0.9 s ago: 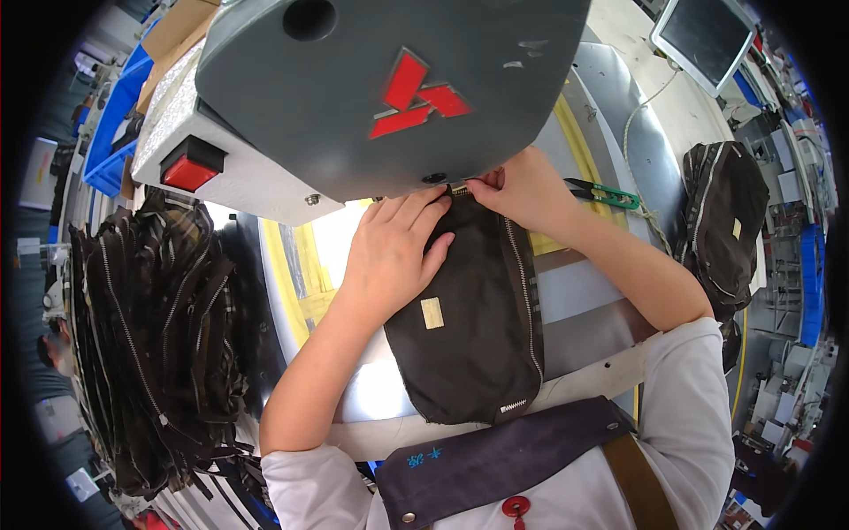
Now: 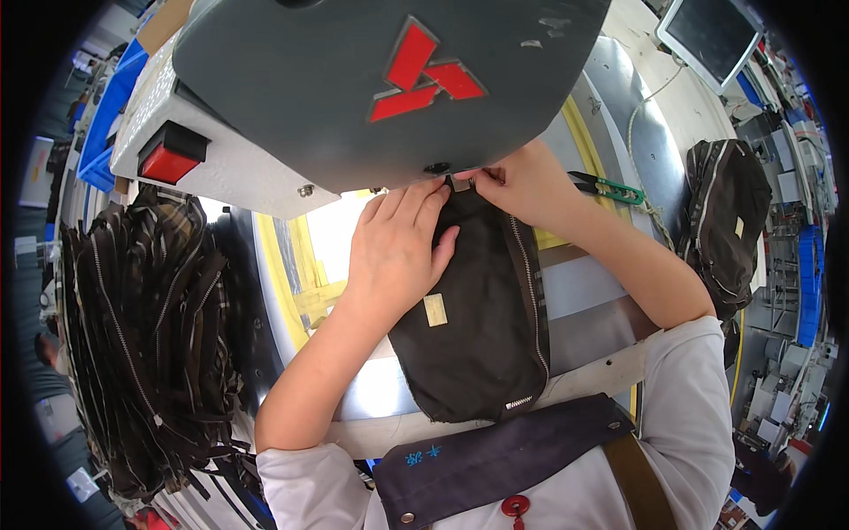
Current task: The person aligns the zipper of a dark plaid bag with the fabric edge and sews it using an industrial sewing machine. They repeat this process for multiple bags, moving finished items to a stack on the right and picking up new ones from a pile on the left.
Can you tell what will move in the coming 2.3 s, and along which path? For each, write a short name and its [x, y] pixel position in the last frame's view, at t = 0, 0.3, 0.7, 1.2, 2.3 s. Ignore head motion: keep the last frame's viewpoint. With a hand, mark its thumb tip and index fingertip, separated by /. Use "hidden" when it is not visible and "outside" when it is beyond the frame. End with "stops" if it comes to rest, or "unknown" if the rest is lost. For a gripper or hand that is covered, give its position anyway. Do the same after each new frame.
left hand: [447, 229]/[446, 191] [446, 230]/[446, 193] [447, 231]/[447, 191] [442, 238]/[442, 194] [435, 217]/[428, 183]
right hand: [477, 180]/[469, 174] [478, 187]/[466, 177] [487, 209]/[465, 180] [492, 212]/[466, 180] [492, 197]/[462, 167]

